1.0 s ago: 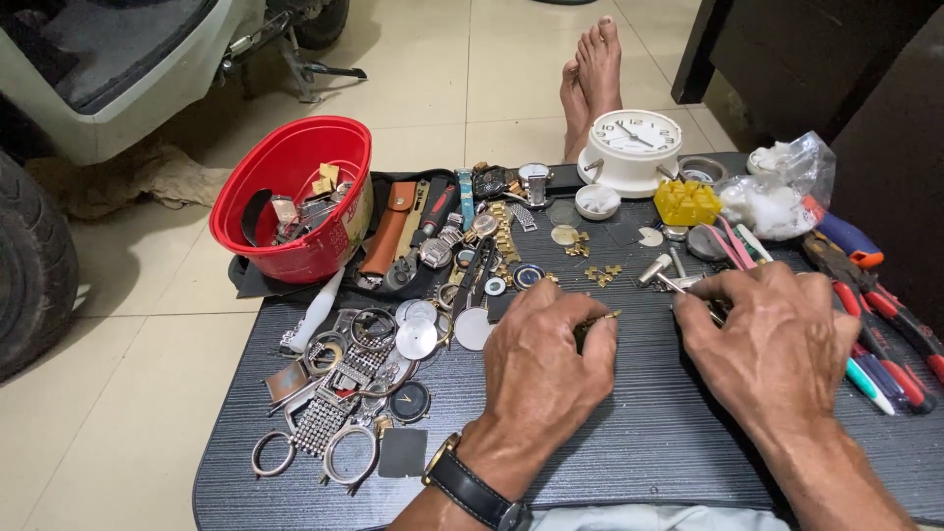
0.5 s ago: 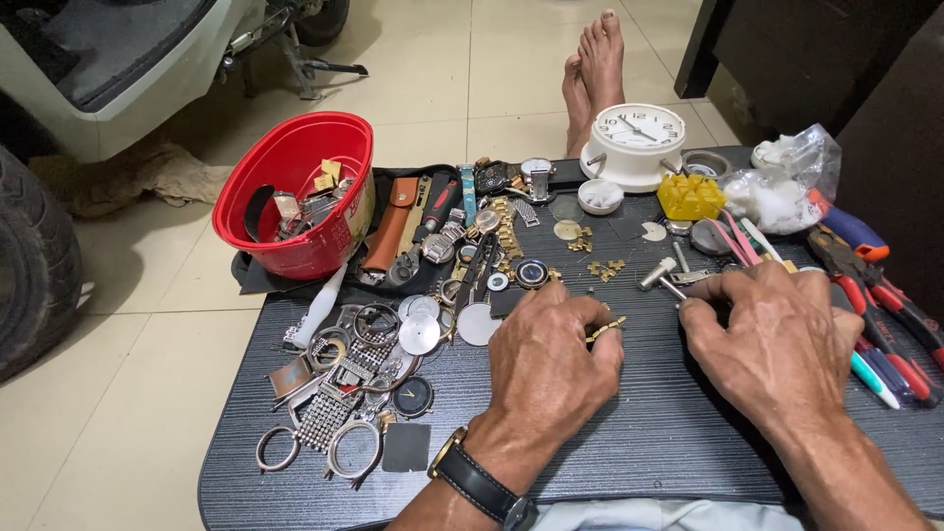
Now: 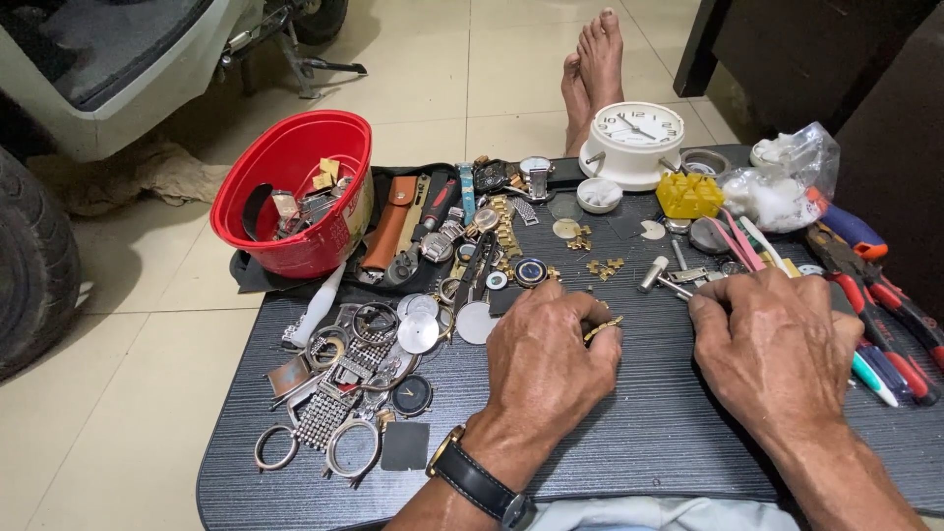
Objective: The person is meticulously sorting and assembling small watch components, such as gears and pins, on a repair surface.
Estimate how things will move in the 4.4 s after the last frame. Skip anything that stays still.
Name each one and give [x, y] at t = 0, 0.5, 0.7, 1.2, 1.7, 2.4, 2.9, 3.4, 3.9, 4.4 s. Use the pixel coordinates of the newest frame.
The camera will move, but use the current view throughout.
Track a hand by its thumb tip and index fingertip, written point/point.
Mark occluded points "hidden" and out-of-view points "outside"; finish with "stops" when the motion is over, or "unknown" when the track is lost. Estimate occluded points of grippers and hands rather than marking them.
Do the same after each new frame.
small metal watchmaker's hammer: [673, 286] [672, 282] [673, 281] [646, 299] [647, 303] [656, 299] [657, 301] [675, 288] [688, 295] [777, 358]
gold watch bracelet section: [602, 327] [606, 321] [608, 322] [609, 320] [608, 320] [610, 318] [612, 317] [582, 301] [566, 300] [589, 300]
left hand: [606, 334]/[600, 329] [601, 330]/[598, 330] [601, 329]/[597, 332] [604, 329]/[597, 328] [605, 330]/[595, 330] [606, 331]/[598, 333] [608, 330]/[597, 333] [591, 302]/[588, 306] [596, 296]/[590, 285] [601, 314]/[589, 278]
right hand: [698, 303]/[711, 314] [698, 296]/[707, 307] [700, 294]/[710, 301] [678, 321]/[680, 328] [683, 321]/[685, 326] [690, 319]/[694, 323] [685, 322]/[689, 318] [703, 308]/[712, 315] [714, 300]/[725, 291] [620, 309]/[623, 280]

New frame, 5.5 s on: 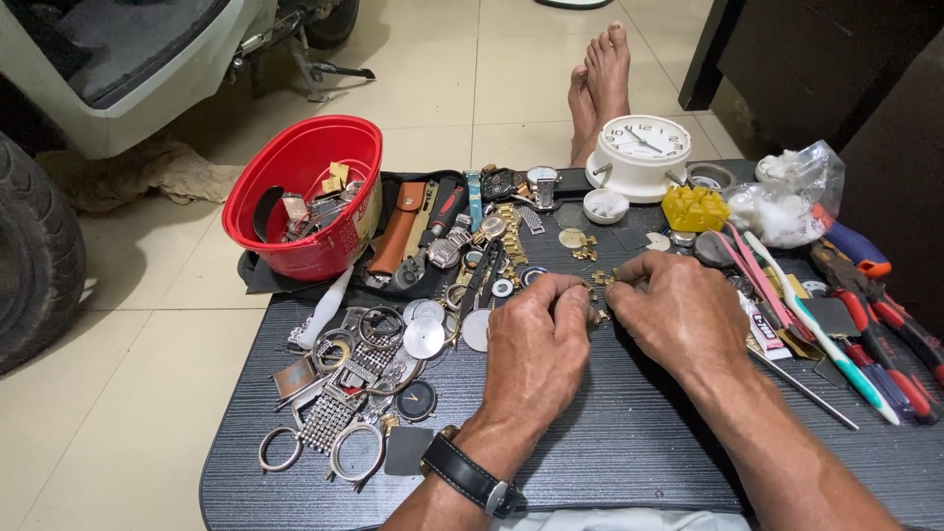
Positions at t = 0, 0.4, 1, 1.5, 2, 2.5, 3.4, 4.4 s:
gold watch bracelet section: [588, 296] [554, 280] [580, 294] [567, 288] [562, 284] [569, 290] [578, 309] [599, 307]
left hand: [566, 295]/[586, 293] [534, 280]/[551, 272] [562, 293]/[582, 288] [551, 298]/[555, 265] [550, 291]/[549, 262] [560, 299]/[568, 274] [576, 315]/[594, 296] [590, 319]/[596, 319]
right hand: [626, 297]/[628, 287] [624, 296]/[630, 288] [640, 286]/[647, 270] [633, 300]/[626, 280] [620, 318]/[615, 308] [626, 305]/[626, 296] [617, 306]/[616, 286] [618, 325]/[616, 303]

